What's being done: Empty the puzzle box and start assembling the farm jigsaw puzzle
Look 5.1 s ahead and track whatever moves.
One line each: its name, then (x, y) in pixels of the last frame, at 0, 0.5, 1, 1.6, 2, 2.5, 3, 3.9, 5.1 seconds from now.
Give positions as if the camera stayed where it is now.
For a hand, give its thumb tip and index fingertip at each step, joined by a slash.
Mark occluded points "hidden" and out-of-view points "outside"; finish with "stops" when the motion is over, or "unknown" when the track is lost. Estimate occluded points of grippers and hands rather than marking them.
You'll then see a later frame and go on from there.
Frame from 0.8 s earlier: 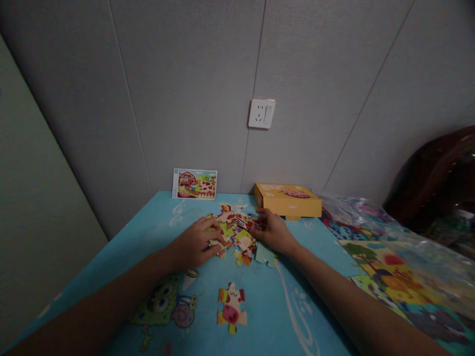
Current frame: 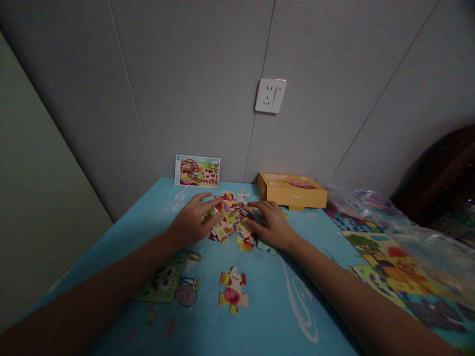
left hand: (219, 214)/(223, 201) (219, 225)/(221, 209) (220, 223)/(223, 208) (219, 216)/(222, 198) (217, 220)/(215, 203) (218, 223)/(220, 207) (221, 226)/(224, 208) (225, 225)/(230, 216) (225, 230)/(234, 217)
right hand: (246, 221)/(246, 205) (243, 225)/(242, 211) (245, 219)/(245, 218) (246, 216)/(246, 208) (234, 235)/(236, 215) (236, 231)/(234, 211) (237, 227)/(232, 215) (233, 229)/(232, 219) (242, 226)/(236, 213)

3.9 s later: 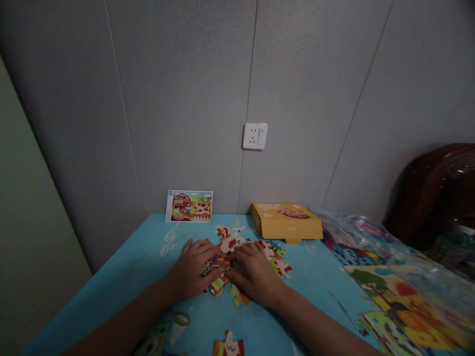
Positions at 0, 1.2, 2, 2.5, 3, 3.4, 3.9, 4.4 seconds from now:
pile of loose puzzle pieces: (228, 259) (228, 260) (229, 261) (227, 266) (230, 262) (233, 265) (241, 268) (239, 268)
left hand: (220, 270)/(225, 257) (219, 276)/(229, 259) (221, 261)/(230, 246) (207, 251)/(207, 254) (218, 297)/(232, 275) (216, 290)/(231, 255) (213, 261)/(214, 244) (214, 269)/(216, 249)
right hand: (228, 275)/(227, 261) (238, 270)/(231, 254) (239, 260)/(231, 252) (245, 279)/(238, 261) (241, 297)/(233, 260) (241, 284)/(234, 249) (279, 239)/(278, 244) (262, 250)/(267, 253)

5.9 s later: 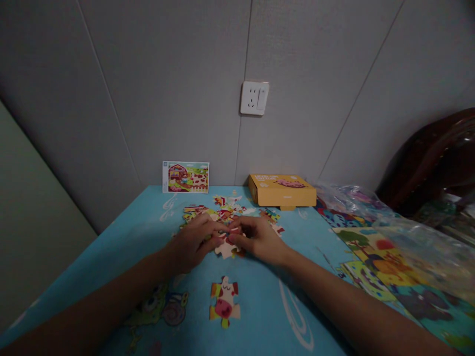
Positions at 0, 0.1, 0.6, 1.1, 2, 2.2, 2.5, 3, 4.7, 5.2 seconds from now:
brown-spotted cow body puzzle piece: (226, 244) (236, 248) (253, 294) (252, 299) (251, 300) (252, 301) (251, 301) (253, 301) (245, 298) (245, 298)
left hand: (220, 236)/(227, 232) (222, 248)/(220, 245) (215, 330)/(229, 282) (216, 331)/(227, 282) (221, 329)/(237, 307) (221, 328)/(237, 306) (220, 328)/(236, 307) (226, 315)/(227, 316) (214, 296)/(224, 309) (215, 296)/(226, 308)
right hand: (228, 239)/(228, 235) (233, 248)/(238, 243) (254, 300)/(253, 286) (249, 311)/(246, 274) (245, 311)/(248, 282) (244, 311)/(252, 286) (247, 306)/(261, 288) (237, 314)/(250, 284) (240, 239)/(254, 250) (259, 223)/(270, 220)

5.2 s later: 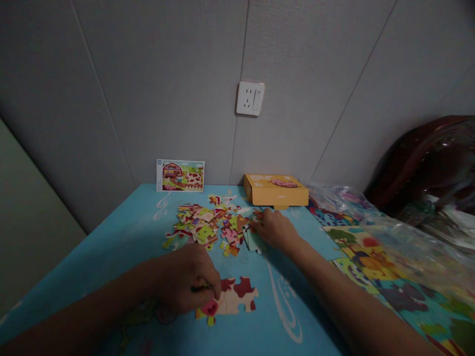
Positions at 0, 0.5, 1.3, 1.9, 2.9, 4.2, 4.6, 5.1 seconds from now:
cow-and-grass puzzle piece: hidden hidden (257, 223) (237, 214) (224, 231) (234, 216) hidden hidden
left hand: (207, 293)/(218, 305) (217, 267)/(218, 274) (214, 255)/(213, 259) (218, 247)/(220, 225) (214, 238)/(216, 232) (213, 241)/(218, 226) stops
right hand: (253, 222)/(264, 219) (260, 221)/(268, 219) (255, 224)/(265, 221) (244, 209)/(251, 196) (231, 228)/(223, 220) (237, 219)/(241, 214) (232, 230)/(230, 214) (232, 230)/(228, 216)

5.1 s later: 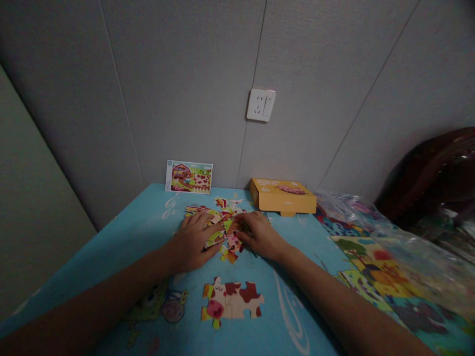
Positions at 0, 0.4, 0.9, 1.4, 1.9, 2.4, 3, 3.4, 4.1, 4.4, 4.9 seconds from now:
left hand: (219, 244)/(226, 226) (218, 245)/(225, 227) (205, 218)/(201, 206) (207, 227)/(194, 222) (215, 239)/(205, 230) (218, 237)/(215, 234) (211, 227)/(223, 222) (210, 221)/(223, 220) (205, 222)/(200, 216) (202, 225)/(199, 218) (203, 208)/(202, 212)
right hand: (238, 233)/(235, 219) (239, 233)/(236, 216) (250, 222)/(244, 212) (246, 226)/(241, 224) (222, 251)/(220, 232) (228, 243)/(225, 220) (228, 233)/(227, 252) (231, 231)/(233, 242) (251, 220)/(254, 226) (250, 220)/(254, 228) (238, 225)/(240, 223)

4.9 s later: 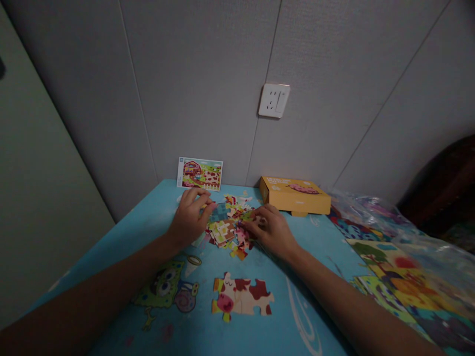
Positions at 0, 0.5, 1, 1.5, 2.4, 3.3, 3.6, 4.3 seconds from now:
left hand: (214, 204)/(213, 208) (215, 212)/(215, 207) (206, 214)/(208, 209) (219, 227)/(208, 211) (214, 226)/(207, 216) (216, 222)/(199, 215) (219, 222)/(207, 210) (225, 225)/(227, 232)
right hand: (247, 222)/(250, 220) (258, 215)/(253, 211) (253, 222)/(254, 229) (251, 222)/(250, 223) (251, 223)/(250, 223) (250, 222)/(250, 223) (249, 220)/(249, 227) (243, 229)/(250, 242)

